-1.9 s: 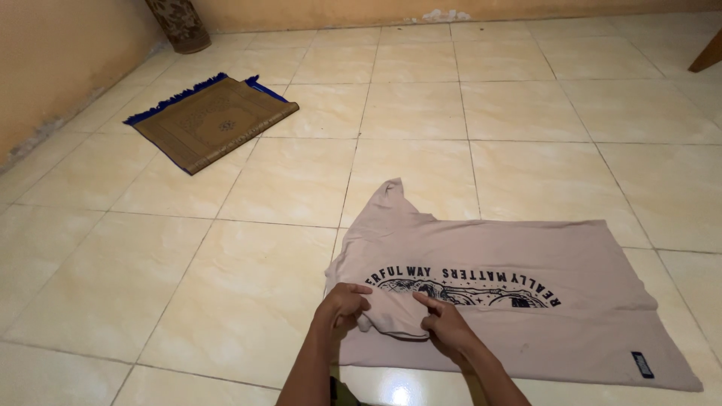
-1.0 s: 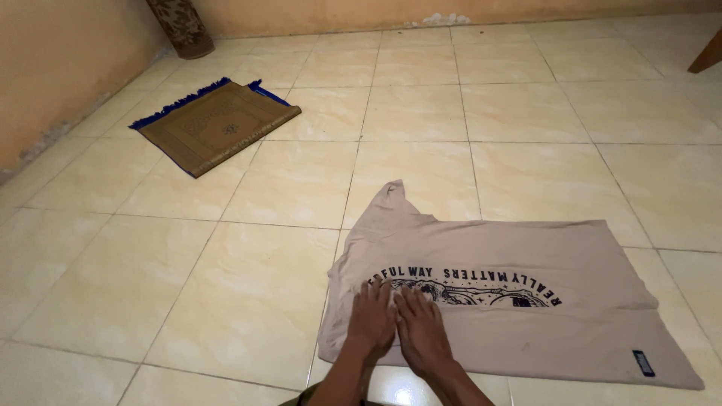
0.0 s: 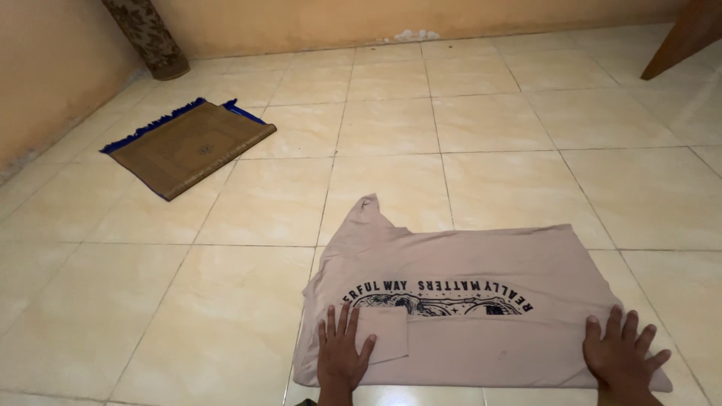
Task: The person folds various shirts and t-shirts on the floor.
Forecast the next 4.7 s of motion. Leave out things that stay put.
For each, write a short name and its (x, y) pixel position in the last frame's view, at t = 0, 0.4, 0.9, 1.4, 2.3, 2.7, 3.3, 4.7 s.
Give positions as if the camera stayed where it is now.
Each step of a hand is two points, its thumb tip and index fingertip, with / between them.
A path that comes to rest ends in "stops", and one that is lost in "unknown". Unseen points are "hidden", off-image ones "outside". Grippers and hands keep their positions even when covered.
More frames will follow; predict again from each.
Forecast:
dusty pink printed t-shirt: (468, 304) (457, 301) (453, 295) (460, 296) (459, 326) (459, 327) (480, 321) (472, 334)
left hand: (373, 337)/(354, 306) (351, 272)/(335, 258) (353, 218)/(336, 210) (343, 218)/(337, 218) (318, 305)/(312, 305) (316, 318)/(321, 315) (338, 285)/(332, 291) (333, 296)/(320, 301)
right hand: (588, 319)/(618, 308) (570, 279)/(593, 258) (535, 223)/(533, 210) (552, 229)/(553, 225) (599, 314)/(595, 310) (600, 331)/(598, 316) (396, 280)/(397, 279) (605, 311)/(615, 308)

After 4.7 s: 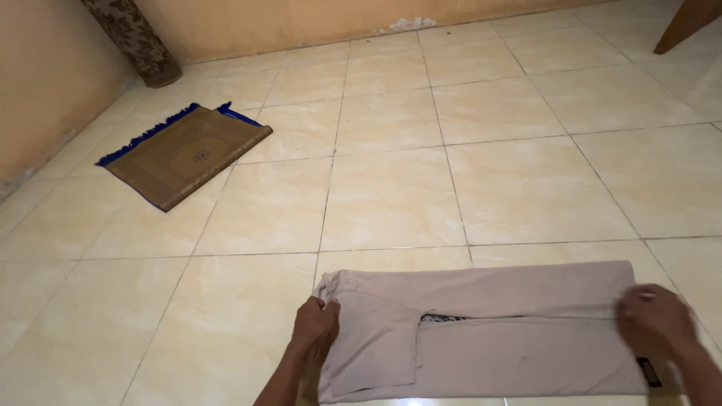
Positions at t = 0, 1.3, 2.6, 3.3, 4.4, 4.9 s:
left hand: (335, 300)/(322, 307) (401, 361)/(395, 358) (324, 293)/(330, 291) (329, 293)/(323, 277) (348, 349)/(341, 322) outside/(354, 384)
right hand: (621, 299)/(631, 294) (618, 310)/(645, 303) (615, 291)/(614, 277) (540, 284)/(547, 286) (404, 404)/(402, 391) (425, 402)/(403, 384)

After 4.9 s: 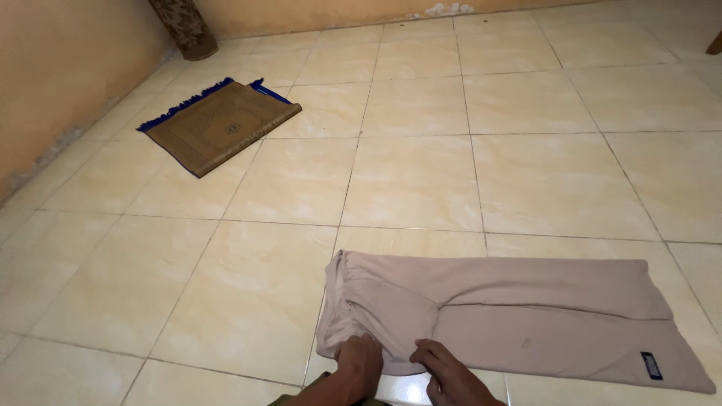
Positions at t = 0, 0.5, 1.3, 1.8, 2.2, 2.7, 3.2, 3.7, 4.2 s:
left hand: (370, 379)/(367, 357) (370, 354)/(369, 350) (377, 331)/(381, 322) (380, 326)/(382, 304) (364, 277)/(364, 283) (370, 302)/(368, 296) (358, 305)/(371, 276) (356, 308)/(363, 270) (385, 298)/(382, 268)
right hand: (436, 382)/(416, 362) (436, 368)/(421, 353) (425, 287)/(420, 293) (419, 292)/(424, 274) (428, 286)/(428, 281) (431, 276)/(434, 277) (432, 282)/(424, 266) (431, 290)/(427, 258) (405, 291)/(404, 265)

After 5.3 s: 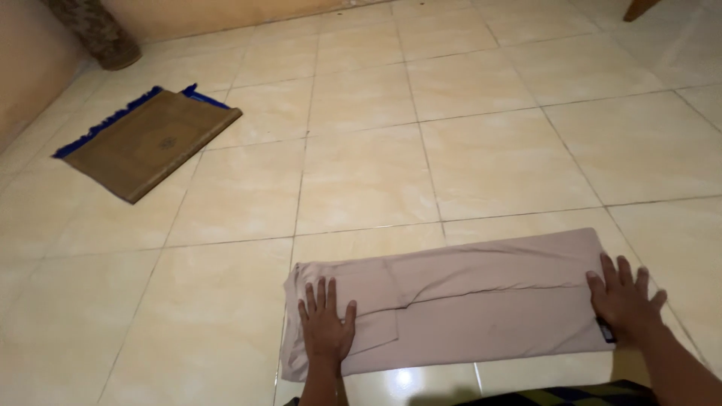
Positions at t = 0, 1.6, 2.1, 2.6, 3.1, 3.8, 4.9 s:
dusty pink printed t-shirt: (449, 307) (378, 298) (370, 300) (376, 306) (381, 311) (375, 312) (374, 309)
right hand: (589, 276)/(606, 255) (319, 279)/(300, 256) (326, 301)/(319, 280) (449, 260)/(449, 243) (433, 250)/(436, 252) (449, 331)/(456, 338) (444, 307)/(451, 317)

